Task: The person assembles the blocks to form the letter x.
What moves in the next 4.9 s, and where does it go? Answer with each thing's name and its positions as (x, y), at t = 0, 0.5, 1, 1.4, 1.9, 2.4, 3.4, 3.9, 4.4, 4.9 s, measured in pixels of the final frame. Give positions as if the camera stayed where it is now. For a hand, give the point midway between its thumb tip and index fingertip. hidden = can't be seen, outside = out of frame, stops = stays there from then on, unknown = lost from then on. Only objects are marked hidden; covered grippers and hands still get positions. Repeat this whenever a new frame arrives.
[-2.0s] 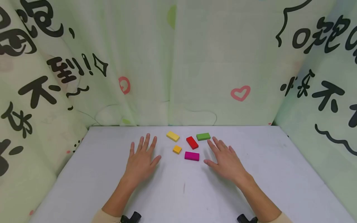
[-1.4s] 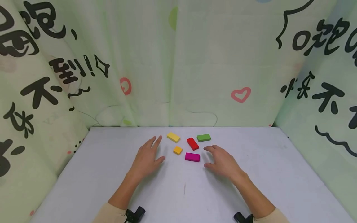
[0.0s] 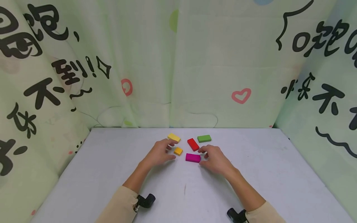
small orange-yellow square block: (178, 151) (178, 151) (178, 151) (179, 151) (179, 151) (177, 151) (179, 161) (185, 168) (189, 175) (191, 180)
left hand: (181, 149) (185, 149) (186, 151) (187, 151) (187, 150) (186, 151) (188, 162) (193, 170) (197, 177) (199, 182)

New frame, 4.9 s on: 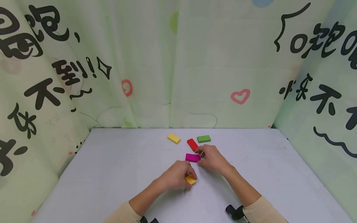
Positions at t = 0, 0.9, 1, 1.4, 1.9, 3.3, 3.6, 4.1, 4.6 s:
left hand: (199, 182) (198, 182) (198, 182) (198, 182) (197, 182) (192, 191) (191, 192) (192, 195) unknown

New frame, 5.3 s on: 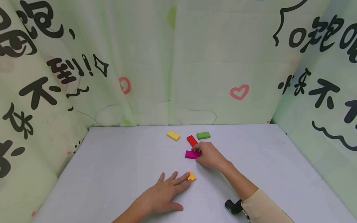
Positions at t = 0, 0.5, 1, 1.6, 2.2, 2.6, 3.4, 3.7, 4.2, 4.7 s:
magenta rectangular block: (193, 155) (193, 155) (193, 156) (195, 157) (198, 160) (199, 163) (201, 168) stops
right hand: (198, 155) (197, 154) (198, 154) (200, 155) (203, 158) (205, 161) (206, 166) (206, 167) stops

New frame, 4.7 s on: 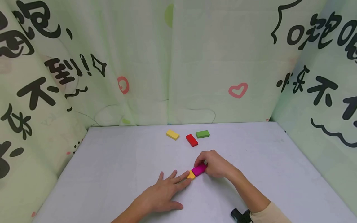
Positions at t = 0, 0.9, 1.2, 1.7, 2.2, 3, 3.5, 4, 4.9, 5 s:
right hand: (204, 167) (203, 167) (203, 167) (203, 167) (203, 168) (202, 166) (201, 173) (201, 181) (201, 189) (201, 189)

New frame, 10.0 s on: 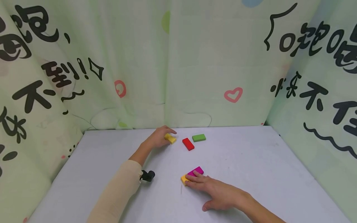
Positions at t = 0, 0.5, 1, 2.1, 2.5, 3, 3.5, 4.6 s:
yellow rectangular block: (170, 138) (170, 139) (171, 139) (168, 141) (170, 143) (170, 148) (173, 154) (177, 166)
left hand: (178, 138) (178, 140) (178, 140) (176, 142) (177, 145) (178, 149) (180, 155) (185, 168)

